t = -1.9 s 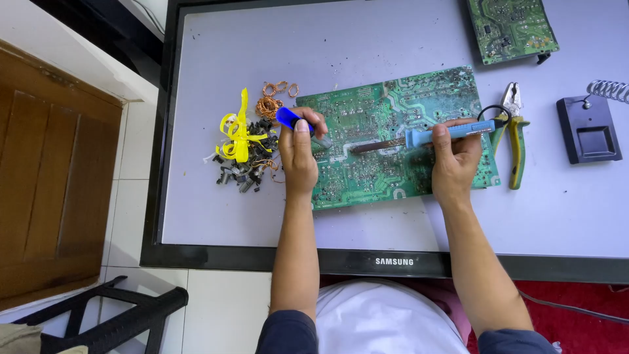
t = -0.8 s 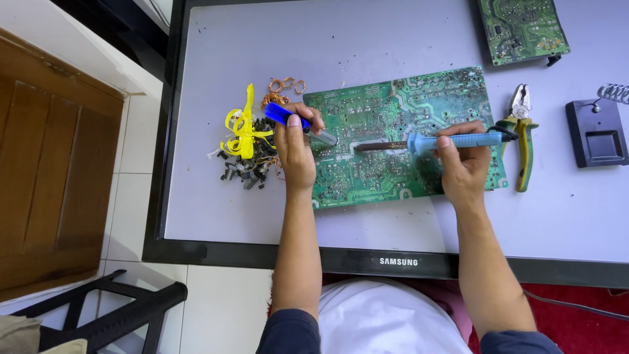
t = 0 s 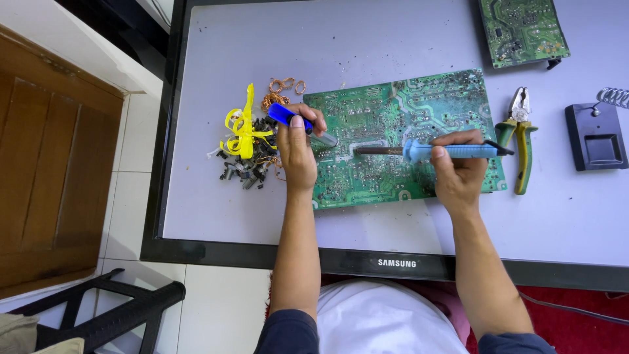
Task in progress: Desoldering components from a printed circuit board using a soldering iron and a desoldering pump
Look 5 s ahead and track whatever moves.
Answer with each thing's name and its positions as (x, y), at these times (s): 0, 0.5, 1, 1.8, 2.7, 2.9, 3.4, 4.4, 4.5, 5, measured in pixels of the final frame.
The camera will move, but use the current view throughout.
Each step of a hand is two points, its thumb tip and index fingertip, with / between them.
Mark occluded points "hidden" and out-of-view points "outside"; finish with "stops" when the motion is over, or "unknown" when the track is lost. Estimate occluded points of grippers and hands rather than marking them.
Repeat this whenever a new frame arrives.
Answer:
light blue soldering iron: (422, 151) (424, 150) (421, 147) (409, 148) (413, 146) (412, 146) (407, 150) (421, 127) (419, 125) (441, 123)
right hand: (438, 143)/(440, 143) (442, 142)/(443, 140) (439, 140)/(439, 138) (424, 142)/(424, 140) (429, 138)/(429, 137) (428, 138)/(428, 137) (422, 142)/(423, 140) (428, 117)/(440, 112) (428, 129)/(436, 110) (455, 105)/(473, 108)

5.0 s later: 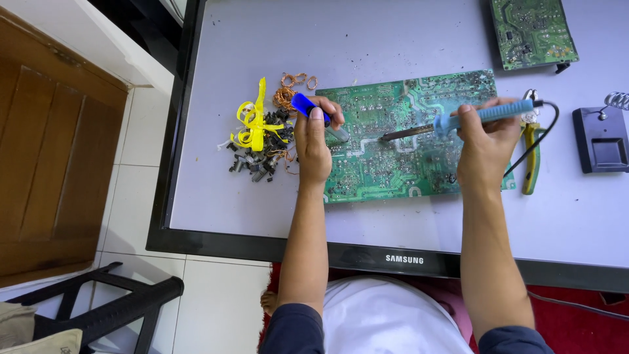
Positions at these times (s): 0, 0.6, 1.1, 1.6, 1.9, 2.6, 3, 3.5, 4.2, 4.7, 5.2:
light blue soldering iron: (453, 122) (431, 125) (419, 130) (403, 139) (398, 146) (414, 159) (421, 154) (442, 149) (436, 140) (441, 139) (427, 141)
blue and grey desoldering pump: (319, 116) (319, 117) (320, 117) (318, 116) (306, 119) (318, 124) (322, 127) (334, 126) (319, 133) (326, 128) (325, 127)
left hand: (318, 111)/(334, 113) (318, 112)/(334, 113) (316, 112)/(334, 117) (315, 111)/(332, 113) (301, 110)/(315, 109) (335, 118)/(326, 108) (339, 121)/(332, 113) (350, 123)/(350, 122) (299, 119)/(332, 140) (326, 122)/(340, 125) (325, 124)/(341, 128)
right hand: (468, 105)/(486, 108) (443, 110)/(448, 114) (429, 118)/(433, 119) (398, 143)/(404, 137) (392, 156)/(394, 150) (419, 173)/(420, 165) (430, 161)/(435, 155) (456, 139)/(460, 137) (454, 130)/(461, 128) (463, 128)/(472, 123) (445, 132)/(455, 127)

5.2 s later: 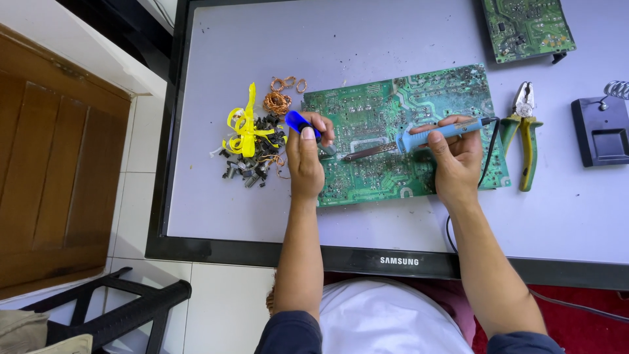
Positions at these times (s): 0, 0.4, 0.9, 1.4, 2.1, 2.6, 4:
light blue soldering iron: (416, 140) (415, 140) (416, 140) (430, 140) (426, 138) (381, 143) (439, 132)
blue and grey desoldering pump: (309, 132) (306, 132) (305, 131) (306, 132) (308, 131) (293, 135) (326, 135)
left hand: (308, 129)/(325, 132) (305, 129)/(321, 131) (302, 129)/(320, 131) (303, 129)/(321, 131) (306, 129)/(324, 131) (284, 129)/(299, 129) (341, 129)/(336, 128)
right hand: (433, 131)/(444, 125) (431, 133)/(443, 126) (434, 134)/(446, 128) (450, 130)/(461, 125) (438, 128)/(454, 122) (375, 148)/(376, 132) (457, 118)/(466, 113)

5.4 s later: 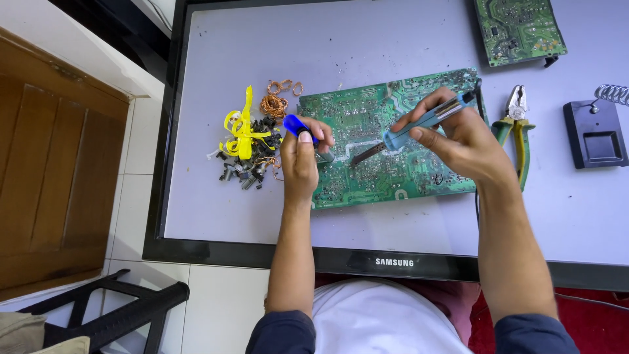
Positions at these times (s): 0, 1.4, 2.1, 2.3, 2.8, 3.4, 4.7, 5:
light blue soldering iron: (404, 135) (420, 134) (422, 138) (421, 139) (420, 136) (430, 139) (417, 138) (415, 140)
blue and grey desoldering pump: (308, 137) (295, 139) (295, 141) (299, 143) (315, 140) (322, 140) (302, 142) (302, 140)
left hand: (308, 132)/(321, 140) (289, 132)/(306, 136) (287, 135)/(304, 138) (290, 138)/(304, 139) (333, 136)/(325, 130) (341, 137)/(335, 135) (299, 138)/(314, 140) (301, 139)/(317, 139)
right hand: (408, 130)/(413, 122) (434, 123)/(438, 120) (432, 131)/(442, 123) (430, 133)/(443, 123) (430, 129)/(442, 124) (439, 127)/(450, 122) (430, 128)/(440, 125) (426, 129)/(436, 126)

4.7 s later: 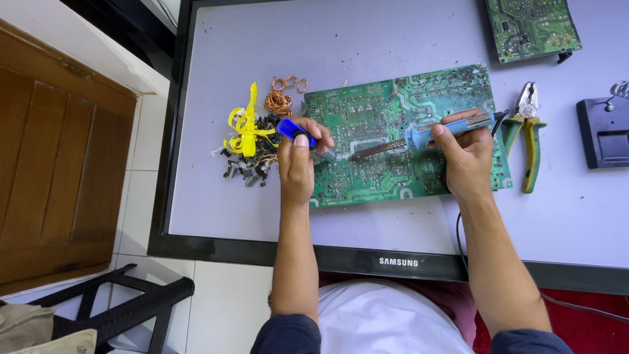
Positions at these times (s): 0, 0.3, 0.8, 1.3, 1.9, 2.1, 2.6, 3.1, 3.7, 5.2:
blue and grey desoldering pump: (306, 139) (306, 137) (294, 138) (308, 136) (311, 136) (315, 136) (310, 138) (293, 146) (310, 129) (318, 137)
left hand: (303, 135)/(318, 137) (305, 136)/(321, 136) (302, 135)/(303, 129) (325, 133)/(317, 126) (329, 135)/(321, 128) (335, 136)/(327, 129) (326, 133)/(325, 129) (260, 140)/(303, 155) (310, 123)/(328, 127) (336, 135)/(329, 126)
right hand: (437, 126)/(447, 123) (433, 126)/(443, 124) (429, 133)/(442, 128) (428, 142)/(443, 135) (437, 133)/(453, 126) (440, 131)/(455, 125) (440, 127)/(454, 121) (439, 125)/(451, 120) (434, 128)/(447, 123) (442, 125)/(456, 122)

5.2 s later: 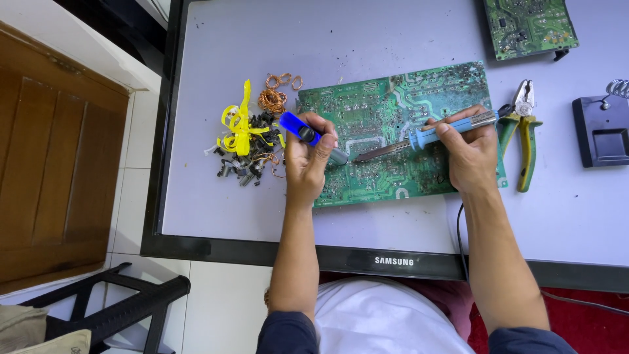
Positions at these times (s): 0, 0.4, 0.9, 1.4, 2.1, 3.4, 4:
blue and grey desoldering pump: (313, 137) (323, 138) (293, 135) (296, 133) stops
left hand: (331, 135)/(324, 125) (341, 137)/(336, 134) (307, 127)/(301, 122) (310, 125)/(304, 123) (311, 125)/(305, 125) stops

